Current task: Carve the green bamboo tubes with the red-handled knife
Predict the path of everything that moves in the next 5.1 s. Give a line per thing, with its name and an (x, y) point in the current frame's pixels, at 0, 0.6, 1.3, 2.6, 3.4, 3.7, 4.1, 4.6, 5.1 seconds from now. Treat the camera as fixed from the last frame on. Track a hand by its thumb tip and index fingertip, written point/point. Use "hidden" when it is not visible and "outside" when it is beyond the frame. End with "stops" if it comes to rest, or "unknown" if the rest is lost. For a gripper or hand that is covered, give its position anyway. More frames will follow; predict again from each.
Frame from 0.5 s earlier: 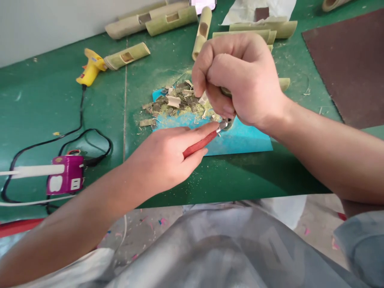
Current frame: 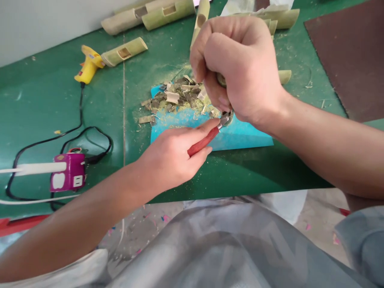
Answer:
red-handled carving knife: (208, 139) (202, 129) (194, 130) (201, 134) (207, 127) (205, 125) (202, 122) (194, 121) (198, 119)
left hand: (208, 147)/(220, 122) (209, 139)/(216, 118) (198, 138)/(211, 120) (198, 143)/(206, 123) (203, 136)/(209, 112) (202, 133)/(210, 110) (200, 129)/(208, 107) (194, 129)/(206, 107) (196, 126)/(208, 105)
right hand: (198, 44)/(219, 73) (198, 51)/(219, 79) (196, 60)/(212, 84) (201, 58)/(220, 74) (208, 58)/(210, 72) (207, 63)/(206, 74) (205, 59)/(213, 74) (192, 62)/(205, 68) (202, 64)/(222, 81)

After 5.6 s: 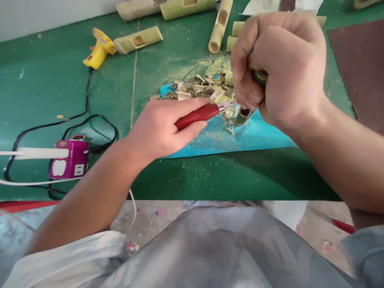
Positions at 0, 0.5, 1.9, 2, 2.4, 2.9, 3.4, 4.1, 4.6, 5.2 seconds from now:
red-handled carving knife: (203, 114) (209, 149) (222, 130) (224, 130) (231, 133) (231, 135) (230, 139) (234, 138) (235, 139) (232, 139)
green bamboo tube with notch: (252, 94) (292, 71) (274, 105) (275, 105) (282, 109) (281, 112) (280, 114) (282, 115) (278, 113) (279, 114)
left hand: (204, 122)/(210, 105) (202, 150)/(202, 147) (225, 134)/(244, 124) (227, 135)/(243, 124) (234, 137)/(251, 119) (232, 139)/(248, 120) (229, 144)/(244, 123) (227, 144)/(242, 123) (233, 144)/(247, 123) (224, 144)/(238, 123)

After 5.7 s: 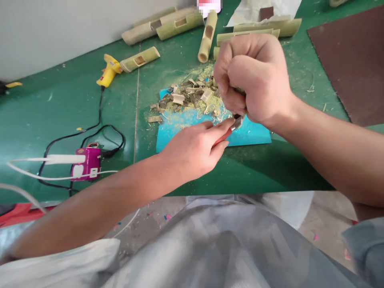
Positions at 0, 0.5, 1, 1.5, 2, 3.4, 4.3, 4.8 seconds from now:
red-handled carving knife: (223, 136) (220, 136) (223, 134) (223, 133) (222, 135) (209, 132) (212, 130) (209, 127)
left hand: (222, 142)/(234, 122) (216, 142)/(227, 123) (218, 140)/(231, 120) (216, 142)/(226, 122) (218, 141)/(231, 119) (212, 139)/(214, 121) (232, 126)/(235, 123) (231, 120)/(232, 121)
right hand: (217, 85)/(226, 87) (223, 76)/(244, 86) (228, 79)/(241, 85) (219, 76)/(239, 85) (223, 77)/(239, 85) (222, 77)/(229, 85) (219, 81)/(234, 88) (220, 81)/(233, 88)

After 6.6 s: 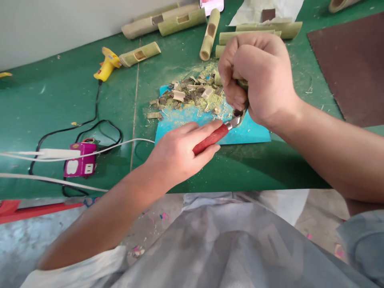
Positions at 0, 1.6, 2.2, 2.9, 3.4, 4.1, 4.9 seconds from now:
red-handled carving knife: (214, 138) (216, 135) (220, 132) (206, 132) (181, 100) (175, 75) outside
green bamboo tube with notch: (242, 100) (241, 101) (240, 99) (240, 101) (253, 71) (237, 66) (236, 68)
left hand: (215, 145)/(223, 123) (216, 142)/(228, 129) (227, 144)/(234, 127) (208, 140)/(218, 120) (190, 121)/(185, 104) (194, 87)/(179, 87) outside/(176, 10)
right hand: (229, 71)/(247, 80) (227, 68)/(240, 80) (227, 63)/(233, 79) (230, 73)/(243, 83) outside (270, 12)/(264, 17) (223, 49)/(225, 49)

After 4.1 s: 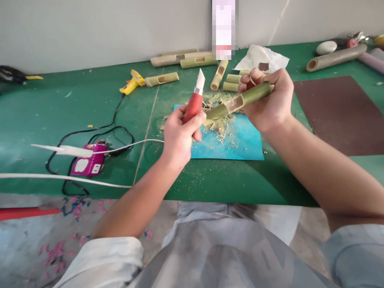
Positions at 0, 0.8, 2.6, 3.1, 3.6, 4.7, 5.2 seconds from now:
red-handled carving knife: (194, 104) (205, 66) hidden (188, 128) (205, 140) (201, 126) (204, 147)
green bamboo tube with notch: (239, 102) (239, 107) (257, 109) (251, 115) (238, 119) (234, 126) (237, 123)
left hand: (208, 114)/(195, 112) (221, 73)/(205, 72) unknown
right hand: (262, 76)/(258, 77) (232, 97)/(232, 95) (254, 72)/(258, 81) (246, 72)/(240, 82) (231, 101)/(222, 97) (219, 107)/(215, 114) (232, 103)/(227, 106)

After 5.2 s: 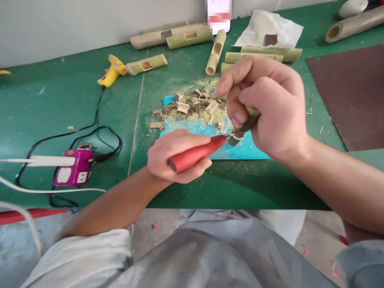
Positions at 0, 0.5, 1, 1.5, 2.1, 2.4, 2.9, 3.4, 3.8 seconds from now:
red-handled carving knife: (201, 152) (195, 144) (207, 160) (213, 145) (217, 141) (219, 143) (216, 138) (222, 139) (221, 140)
green bamboo tube with notch: (245, 124) (244, 117) (244, 117) (251, 106) (249, 105) (249, 104) (243, 107) (246, 111) (244, 112)
left hand: (215, 156)/(208, 132) (208, 151)/(207, 131) (222, 172)/(219, 147) (213, 151)/(222, 135) (213, 148)/(233, 127) (222, 148)/(233, 128) (218, 144)/(232, 128) (221, 143)/(230, 131) (218, 141)/(229, 129)
right hand: (236, 92)/(229, 98) (237, 83)/(231, 87) (237, 91)/(224, 91) (257, 80)/(247, 71) (253, 76)/(243, 52) (248, 73)/(240, 60) (246, 82)/(238, 72) (243, 73)/(237, 73) (246, 79)/(231, 72)

